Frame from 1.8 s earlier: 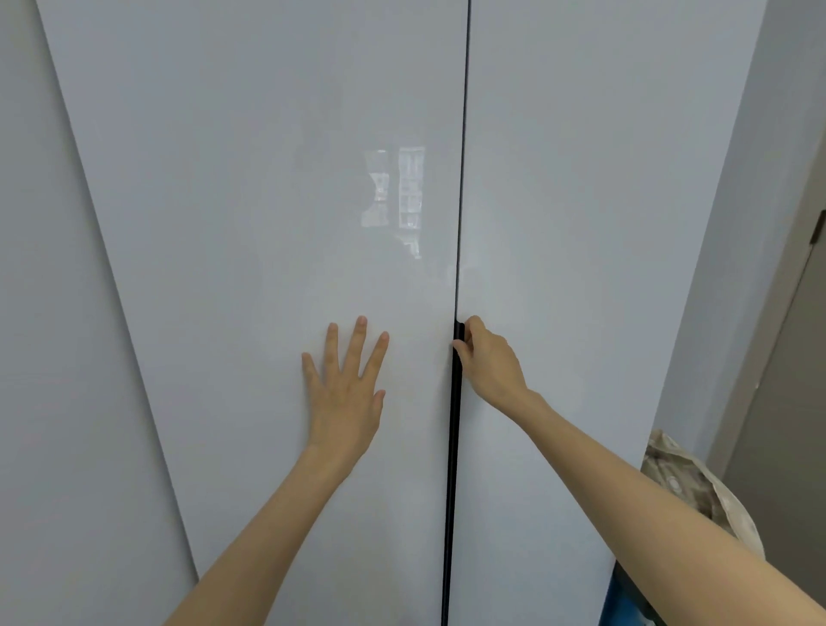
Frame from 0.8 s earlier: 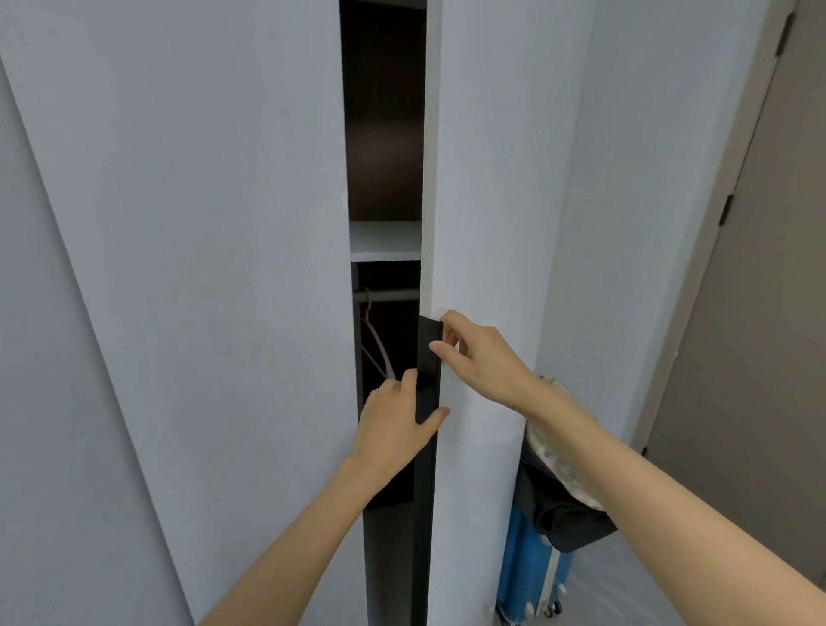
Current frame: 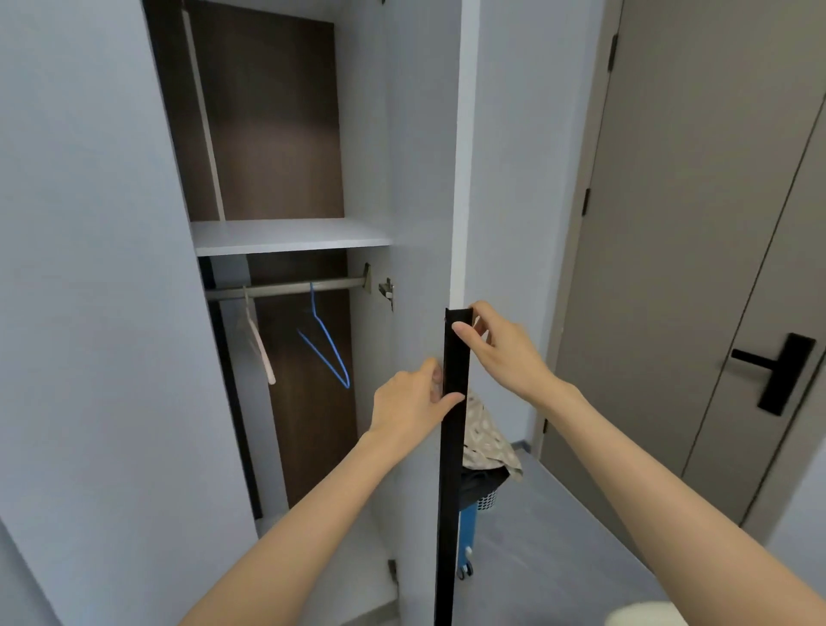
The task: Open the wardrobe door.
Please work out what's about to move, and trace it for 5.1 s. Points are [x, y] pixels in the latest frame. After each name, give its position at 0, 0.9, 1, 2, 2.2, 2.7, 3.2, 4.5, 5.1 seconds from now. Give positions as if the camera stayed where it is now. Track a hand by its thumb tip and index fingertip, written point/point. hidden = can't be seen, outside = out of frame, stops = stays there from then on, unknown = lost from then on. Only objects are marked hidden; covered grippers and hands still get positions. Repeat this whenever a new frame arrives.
white wardrobe door with black handle: [423, 303] [435, 352] stops
plain white wardrobe door: [103, 316] [103, 316] [103, 316] [77, 310] [79, 312] [63, 338] outside outside outside
left hand: [462, 388]/[436, 375] [335, 380]/[321, 358] [289, 382]/[269, 360] [210, 345]/[151, 305] [213, 347]/[150, 308] [186, 387]/[113, 344] [76, 440]/outside outside [79, 498]/[79, 466]
right hand: [455, 321]/[465, 330] [394, 339]/[398, 337] [352, 336]/[355, 334] [189, 288]/[198, 288] [185, 291]/[196, 292] [140, 322]/[160, 324] [1, 371]/[35, 372] outside [161, 447]/[162, 438]

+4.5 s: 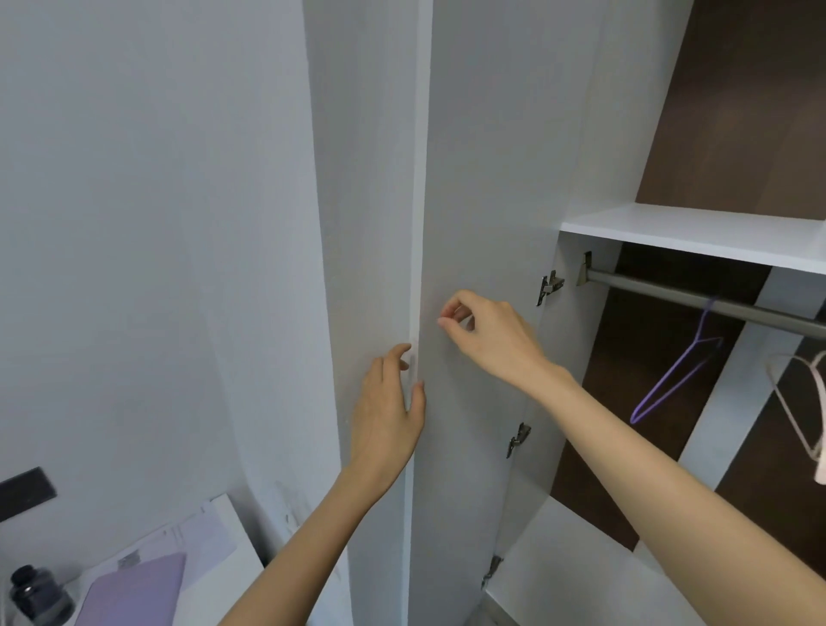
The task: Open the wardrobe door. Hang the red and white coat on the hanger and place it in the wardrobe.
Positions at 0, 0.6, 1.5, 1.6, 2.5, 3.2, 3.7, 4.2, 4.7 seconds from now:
left hand: [420, 378]/[408, 343] [626, 495]/[632, 461] unknown
right hand: [441, 317]/[445, 317] [725, 512]/[722, 498] unknown

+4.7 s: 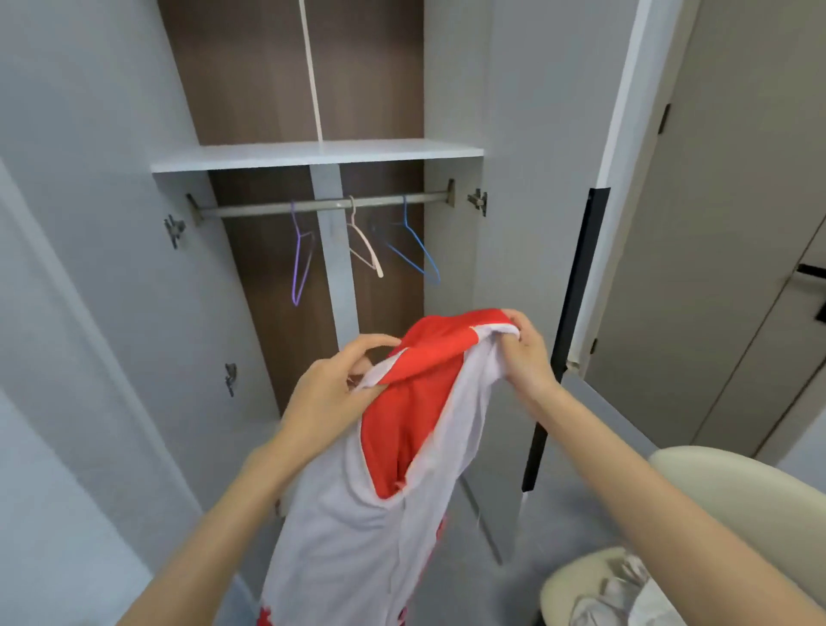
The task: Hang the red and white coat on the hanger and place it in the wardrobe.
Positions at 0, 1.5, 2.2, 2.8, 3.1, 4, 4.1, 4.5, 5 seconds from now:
red and white zip jacket: [387, 465] [468, 498] outside outside [785, 584] outside outside outside outside
left hand: [399, 377]/[402, 340] [386, 414]/[402, 407] [693, 449]/[733, 448] [769, 478]/[783, 475] [752, 461]/[758, 455] [717, 542]/[717, 534] [715, 566]/[723, 559] outside outside/[675, 623]
right hand: [500, 340]/[482, 321] [603, 388]/[578, 360] outside outside outside outside/[781, 614] outside outside outside

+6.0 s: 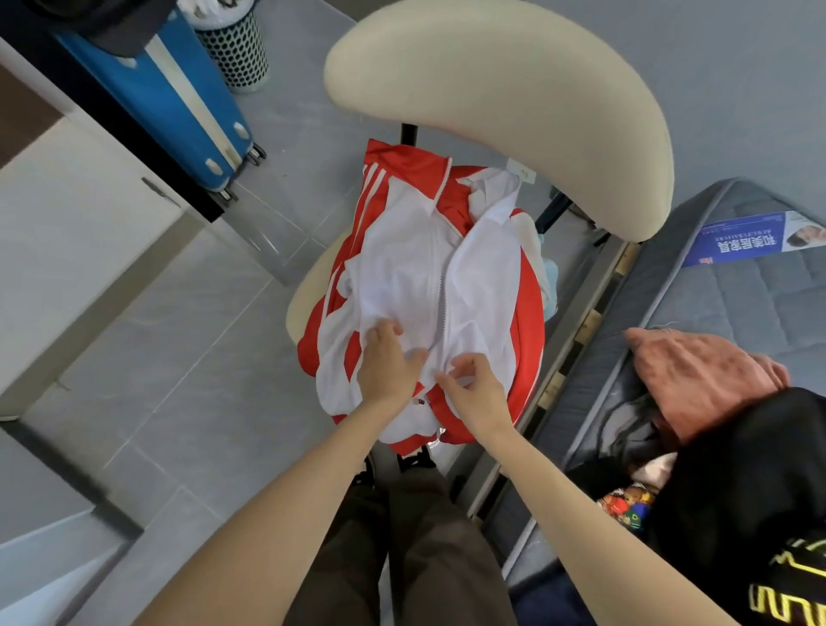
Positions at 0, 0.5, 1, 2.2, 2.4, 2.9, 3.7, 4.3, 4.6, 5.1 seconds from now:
red and white zip jacket: [426, 294] [426, 291] [432, 295] [423, 287] [424, 289] [419, 288] [410, 296] [412, 304] [416, 315] [415, 318]
left hand: [422, 342]/[399, 327] [436, 350]/[404, 341] [403, 324]/[396, 324] [420, 354]/[426, 369] [419, 358]/[430, 361] [381, 361]/[378, 354] [347, 380]/[346, 370] [392, 404]/[392, 393] [404, 412]/[401, 399] [408, 427]/[404, 420]
right hand: [442, 369]/[450, 365] [480, 355]/[478, 360] [531, 321]/[532, 334] [527, 345]/[529, 356] [539, 318]/[544, 334] [427, 411]/[422, 414] [376, 384]/[370, 389] [412, 426]/[409, 434] [418, 442]/[409, 446] [418, 439]/[407, 443]

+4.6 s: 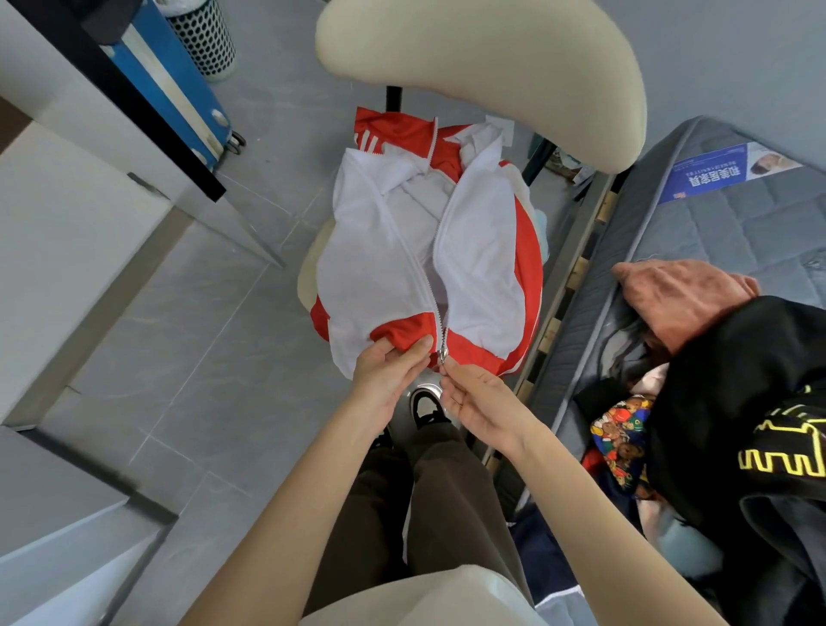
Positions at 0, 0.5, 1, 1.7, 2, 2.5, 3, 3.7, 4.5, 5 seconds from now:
red and white zip jacket: [432, 252] [431, 254] [429, 249] [420, 261] [417, 251] [425, 232] [425, 195] [427, 232] [330, 340] outside
left hand: [431, 339]/[425, 331] [436, 352]/[431, 347] [423, 352]/[417, 346] [402, 385]/[393, 376] [435, 315]/[403, 300] [403, 305]/[393, 325] [433, 207]/[422, 239] [419, 211]/[412, 223] [123, 218]/[143, 214] outside
right hand: [446, 362]/[438, 368] [447, 360]/[437, 365] [430, 357]/[421, 373] [442, 278]/[440, 280] [432, 280]/[428, 290] [443, 142]/[439, 143] [440, 100]/[440, 102] [461, 166]/[471, 180] [235, 271]/[194, 279] unknown

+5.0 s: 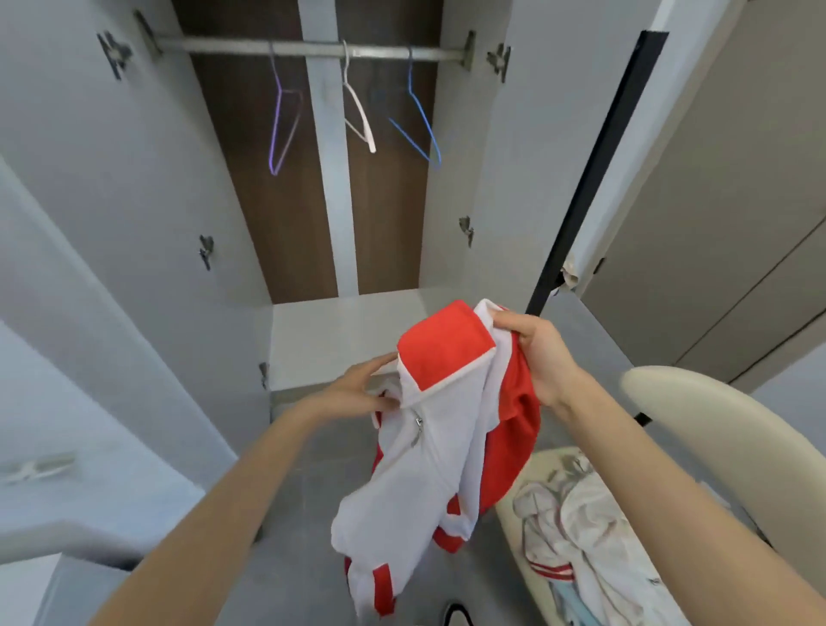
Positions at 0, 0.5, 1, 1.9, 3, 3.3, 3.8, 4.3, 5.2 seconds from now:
red and white zip jacket: [439, 439] [368, 360] [358, 248] [293, 205] [244, 194] [247, 193] [261, 212] [283, 241] [349, 212]
purple hanger: [283, 119] [283, 119] [283, 119] [283, 119] [284, 128] [298, 123] [324, 117] [371, 174] [384, 167]
left hand: [396, 404]/[401, 357] [315, 311]/[313, 302] [318, 191]/[330, 178] [271, 207]/[254, 182] [219, 134]/[225, 133] [217, 134]/[222, 133] [237, 143]/[238, 145] [270, 170]/[265, 175] [349, 125]/[349, 112]
right hand: [482, 321]/[483, 325] [429, 241]/[423, 246] [356, 209]/[365, 196] [269, 117]/[268, 131] [268, 103]/[278, 86] [286, 86]/[282, 82] [305, 75]/[307, 81] [364, 127]/[358, 137] [385, 117]/[384, 126]

